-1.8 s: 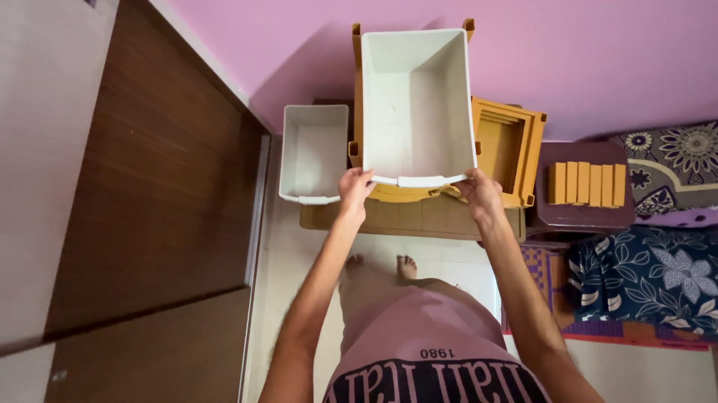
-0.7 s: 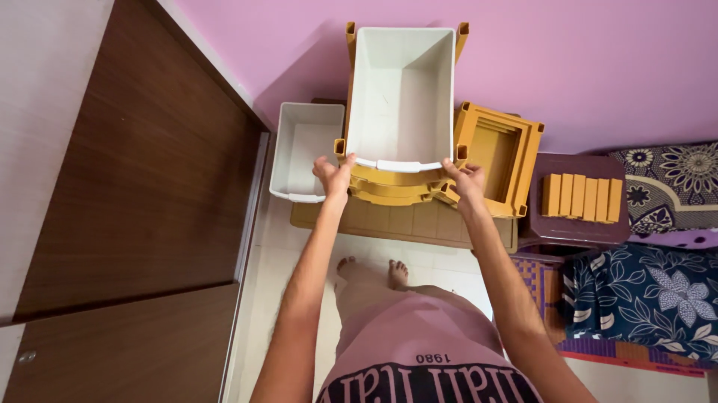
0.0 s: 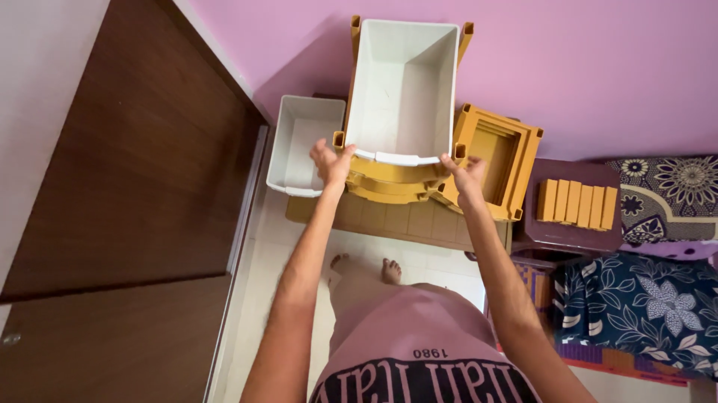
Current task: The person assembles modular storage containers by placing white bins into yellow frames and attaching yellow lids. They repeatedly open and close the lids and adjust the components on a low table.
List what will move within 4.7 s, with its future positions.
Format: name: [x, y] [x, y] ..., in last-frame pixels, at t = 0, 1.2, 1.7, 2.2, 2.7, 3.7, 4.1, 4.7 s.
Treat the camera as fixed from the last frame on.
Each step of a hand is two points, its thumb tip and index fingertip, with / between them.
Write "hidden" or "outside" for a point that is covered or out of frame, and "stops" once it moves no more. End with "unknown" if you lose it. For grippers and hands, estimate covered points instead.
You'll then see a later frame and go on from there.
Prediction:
left hand: [353, 148]/[323, 141] [357, 154]/[354, 155] [350, 160]/[354, 154] [352, 159]/[354, 153] [346, 162]/[352, 151] [355, 154]/[354, 150] [352, 154]/[352, 147] [339, 149]/[330, 132]
right hand: [443, 156]/[471, 156] [440, 164]/[450, 153] [448, 160]/[451, 151] [440, 172]/[447, 163] [440, 168]/[443, 157] [445, 164]/[445, 156] [446, 163]/[444, 156] [453, 170]/[460, 154]

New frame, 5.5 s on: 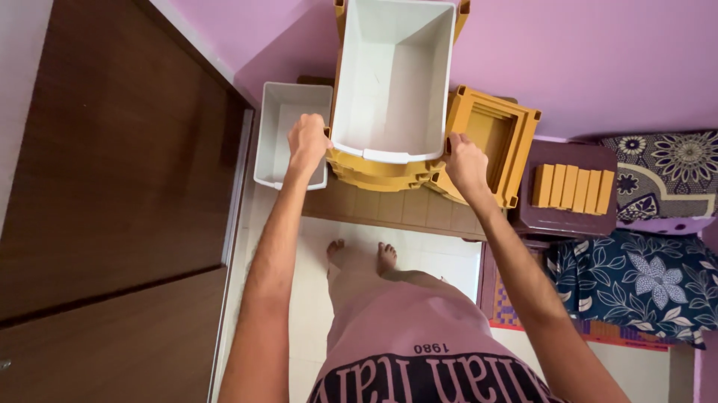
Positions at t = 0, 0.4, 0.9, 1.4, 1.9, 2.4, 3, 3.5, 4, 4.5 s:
yellow plastic frame: [489, 147] [489, 147] [489, 147] [489, 147] [489, 147] [489, 147] [495, 141] [496, 139] [505, 138] [513, 132]
left hand: [327, 141]/[321, 134] [325, 140]/[316, 119] [329, 178]/[315, 140] [354, 235]/[347, 229] [400, 226]/[395, 226] [458, 190]/[444, 175] [454, 181]/[435, 171] [451, 177]/[438, 179] [456, 176]/[447, 176] [461, 167]/[447, 162]
right hand: [444, 154]/[450, 138] [441, 157]/[451, 129] [423, 183]/[457, 144] [434, 240]/[465, 229] [478, 238]/[495, 235] [520, 203]/[532, 205] [506, 192]/[513, 202] [514, 190]/[519, 195] [528, 189]/[532, 189] [544, 184]/[547, 181]

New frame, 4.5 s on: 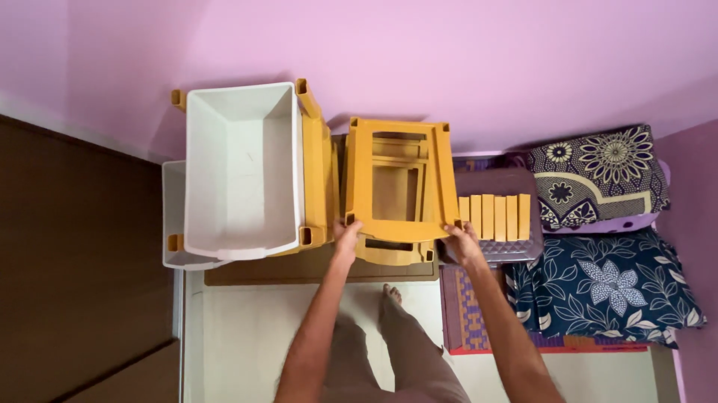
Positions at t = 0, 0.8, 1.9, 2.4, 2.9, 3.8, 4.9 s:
yellow plastic frame: [401, 179] [372, 192] [214, 228] [225, 191] [211, 179] [201, 139] [201, 149]
left hand: [361, 221]/[350, 215] [301, 279]/[290, 252] [134, 328]/[137, 305] [127, 277]/[134, 257] [80, 270]/[113, 247] outside/[81, 202] [21, 207]/[77, 180]
right hand: [442, 227]/[451, 217] [452, 270]/[456, 244] [293, 301]/[304, 293] [324, 256]/[329, 252] [322, 216]/[323, 210] [284, 137]/[285, 148] [272, 181]/[273, 179]

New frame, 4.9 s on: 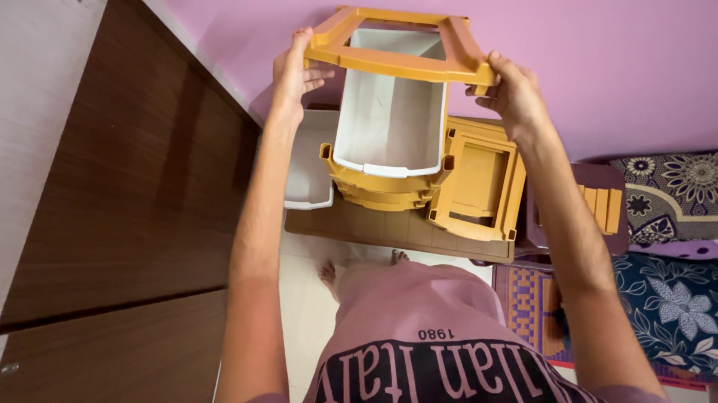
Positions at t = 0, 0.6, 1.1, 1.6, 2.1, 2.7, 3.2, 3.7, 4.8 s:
yellow plastic frame: [402, 47] [402, 67] [397, 83] [396, 91] [396, 94] [398, 96] [397, 94] [397, 103] [400, 111]
left hand: [307, 33]/[319, 41] [315, 88]/[322, 89] [324, 122]/[329, 128] [327, 134]/[329, 143] [330, 141]/[330, 148] [330, 143]/[329, 147] [331, 140]/[328, 144] [332, 144]/[330, 150] [335, 145]/[333, 149]
right hand: [495, 54]/[479, 65] [485, 90]/[485, 104] [461, 148]/[472, 136] [453, 166]/[463, 148] [453, 170]/[462, 150] [453, 170]/[462, 150] [460, 143]/[464, 136] [463, 28]/[463, 40] [459, 15]/[463, 38]

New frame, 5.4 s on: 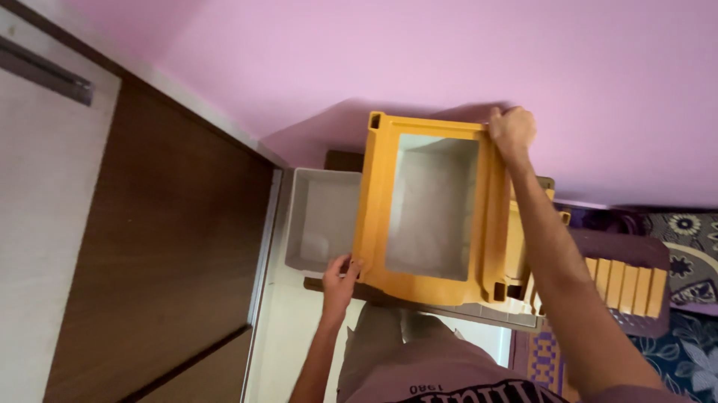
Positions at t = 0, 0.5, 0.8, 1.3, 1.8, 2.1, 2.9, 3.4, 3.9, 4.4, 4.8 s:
yellow plastic frame: [433, 209] [436, 214] [427, 215] [421, 218] [422, 215] [422, 216] [422, 218] [422, 217] [420, 211] stops
left hand: [359, 262]/[355, 256] [365, 259]/[359, 255] [365, 178]/[357, 185] [372, 116]/[369, 124] [371, 117]/[368, 124] [371, 117]/[368, 124] [368, 108]/[367, 129] [371, 108]/[372, 122] [365, 112]/[364, 128] [349, 224]/[346, 243] [342, 228]/[343, 245]
right hand: [495, 110]/[505, 121] [462, 169]/[474, 157] [453, 269]/[464, 257] [453, 268]/[462, 256] [453, 262]/[462, 250] [452, 263]/[462, 253] [450, 265]/[461, 257] [451, 264]/[462, 255] [445, 258]/[456, 251] [448, 264]/[458, 257] [475, 266]/[493, 256]

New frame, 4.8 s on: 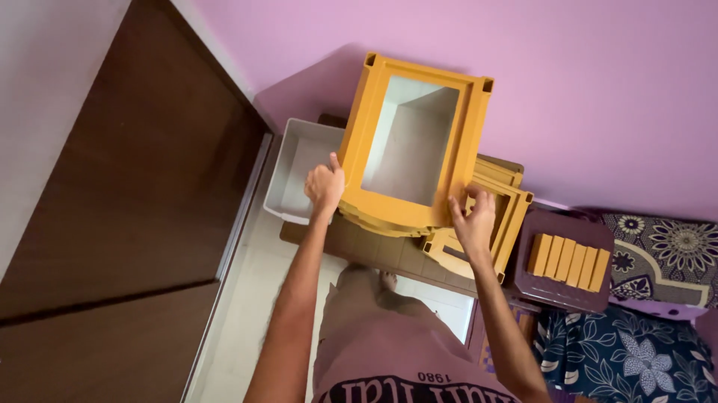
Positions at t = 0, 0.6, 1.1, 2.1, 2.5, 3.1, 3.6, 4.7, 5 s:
yellow plastic frame: [412, 143] [412, 143] [406, 141] [410, 135] [408, 136] [406, 141] [408, 140] [408, 129] [407, 131]
left hand: [334, 155]/[333, 176] [332, 156]/[335, 168] [351, 161]/[339, 156] [454, 191]/[445, 177] [450, 187]/[439, 175] [394, 188]/[383, 193] [391, 194]/[384, 195] [339, 180]/[329, 159] [328, 187]/[324, 164]
right hand: [451, 197]/[468, 191] [455, 188]/[462, 204] [463, 179]/[462, 203] [467, 183]/[455, 196] [459, 180]/[452, 187] [429, 176]/[455, 164] [435, 175]/[455, 165] [436, 209]/[454, 189] [438, 222]/[449, 205]

